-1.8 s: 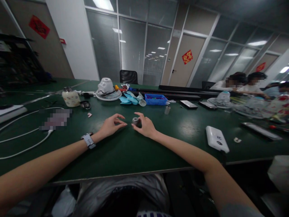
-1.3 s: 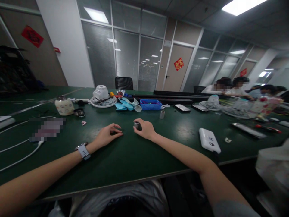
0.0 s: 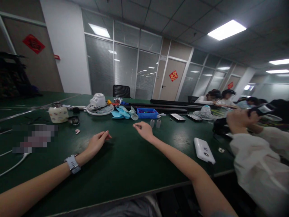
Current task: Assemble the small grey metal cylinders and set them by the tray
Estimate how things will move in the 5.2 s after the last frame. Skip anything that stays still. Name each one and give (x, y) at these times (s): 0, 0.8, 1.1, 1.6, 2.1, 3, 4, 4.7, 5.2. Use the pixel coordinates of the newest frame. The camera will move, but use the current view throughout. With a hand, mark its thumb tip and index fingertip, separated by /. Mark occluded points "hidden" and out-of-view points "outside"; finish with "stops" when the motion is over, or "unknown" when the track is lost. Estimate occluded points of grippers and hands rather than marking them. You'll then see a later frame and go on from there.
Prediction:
small grey metal cylinder: (158, 124) (159, 122) (159, 123) (153, 128) (128, 138) (128, 138) (159, 124) stops
left hand: (110, 131)/(111, 138) (111, 132)/(112, 138) (110, 133)/(111, 138) (114, 135)/(111, 130) (124, 137)/(123, 132) (118, 144)/(116, 135) (118, 145)/(116, 135) (112, 132)/(110, 134) (113, 133)/(111, 135)
right hand: (135, 126)/(134, 125) (155, 120)/(156, 117) (157, 123)/(160, 119) (149, 131)/(151, 125) (124, 144)/(125, 131) (123, 145)/(126, 134) (157, 125)/(163, 118) (118, 145)/(119, 144) (164, 118)/(163, 119)

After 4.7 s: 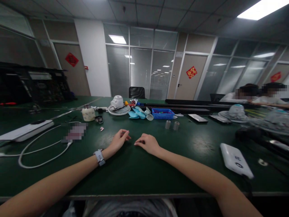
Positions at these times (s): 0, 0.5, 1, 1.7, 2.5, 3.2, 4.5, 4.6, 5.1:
small grey metal cylinder: (168, 125) (168, 125) (168, 125) (168, 125) (157, 131) (151, 133) (149, 134) (152, 133) (169, 123)
left hand: (130, 131)/(129, 133) (131, 132)/(130, 134) (132, 133)/(130, 134) (133, 132)/(130, 134) (137, 134)/(134, 132) (154, 130)/(150, 123) (141, 139)/(138, 132) stops
right hand: (136, 144)/(136, 143) (182, 120)/(181, 121) (178, 120)/(177, 120) (174, 125)/(178, 119) (157, 129)/(160, 128) (148, 136)/(151, 132) (148, 137)/(152, 133) (150, 135)/(154, 131) (168, 123)/(172, 121)

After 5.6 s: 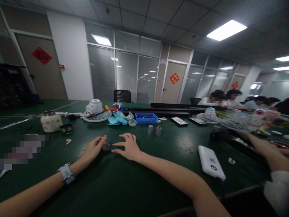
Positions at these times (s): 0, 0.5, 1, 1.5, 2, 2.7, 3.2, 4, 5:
small grey metal cylinder: (159, 131) hidden hidden hidden (156, 130) (140, 140) (123, 150) (150, 137) (158, 131)
left hand: (107, 137)/(108, 141) (107, 138)/(108, 142) (108, 139)/(108, 142) (109, 139)/(108, 142) (109, 140)/(108, 142) (111, 142)/(111, 140) (120, 146)/(118, 139) (111, 155)/(111, 145) (106, 143)/(103, 142)
right hand: (114, 152)/(114, 145) (143, 124)/(142, 124) (151, 125)/(151, 125) (151, 129)/(151, 125) (152, 132)/(157, 124) (137, 144)/(138, 137) (113, 157)/(115, 149) (145, 139)/(148, 134) (106, 157)/(109, 152)

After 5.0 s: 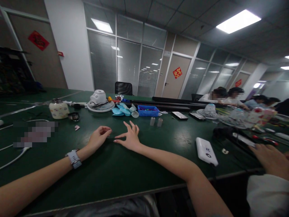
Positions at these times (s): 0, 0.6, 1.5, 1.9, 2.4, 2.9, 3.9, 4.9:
small grey metal cylinder: (152, 122) (152, 122) (152, 122) (152, 122) (152, 121) (124, 135) (130, 136) (150, 122)
left hand: (113, 130)/(110, 130) (114, 131)/(111, 130) (114, 132)/(111, 131) (115, 132)/(112, 131) (114, 133)/(112, 131) (120, 134)/(120, 128) (119, 141)/(120, 133) (110, 129)/(109, 128)
right hand: (114, 142)/(116, 138) (161, 117)/(161, 117) (161, 117)/(160, 118) (160, 119)/(161, 117) (151, 122)/(155, 121) (121, 142)/(126, 135) (126, 139)/(130, 130) (118, 142)/(116, 138)

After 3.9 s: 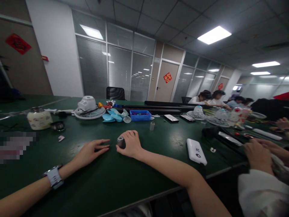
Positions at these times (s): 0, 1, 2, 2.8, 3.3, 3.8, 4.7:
small grey metal cylinder: (121, 142) (142, 126) stops
small grey metal cylinder: (152, 126) (152, 126) hidden hidden hidden (153, 125) (119, 140)
left hand: (108, 149)/(110, 140) (99, 136)/(98, 136) (100, 138)/(98, 136) (101, 139)/(99, 137) (102, 140)/(99, 137) (102, 140)/(99, 137) (118, 137)/(115, 129)
right hand: (117, 146)/(121, 136) (108, 150)/(105, 146) (142, 119)/(142, 120) (143, 121)/(142, 121) (141, 126)/(141, 121) (149, 127)/(152, 123) (111, 146)/(120, 141)

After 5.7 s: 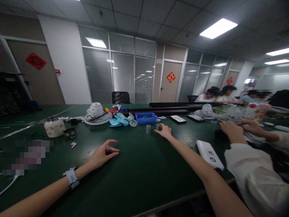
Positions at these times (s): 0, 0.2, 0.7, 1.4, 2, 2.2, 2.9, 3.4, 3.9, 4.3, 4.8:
small grey metal cylinder: (148, 129) (148, 129) (148, 129) (148, 129) (148, 129) (148, 129) (148, 129) (130, 143) (128, 146) (129, 145) (142, 132)
left hand: (117, 154)/(117, 143) (115, 148)/(114, 142) (110, 143)/(108, 142) (111, 144)/(109, 143) (111, 144)/(109, 143) (111, 145)/(109, 143) (112, 145)/(109, 143) (127, 140)/(126, 134) (124, 135)/(119, 132) (117, 152)/(114, 145) (117, 153)/(116, 144)
right hand: (155, 130)/(160, 125) (147, 134)/(149, 128) (123, 146)/(123, 144) (159, 123)/(157, 121) (159, 123)/(157, 122) (158, 125)/(157, 123) (145, 130)/(150, 127) (127, 148)/(132, 144) (123, 151)/(130, 144) (125, 150)/(130, 144) (139, 134)/(144, 132)

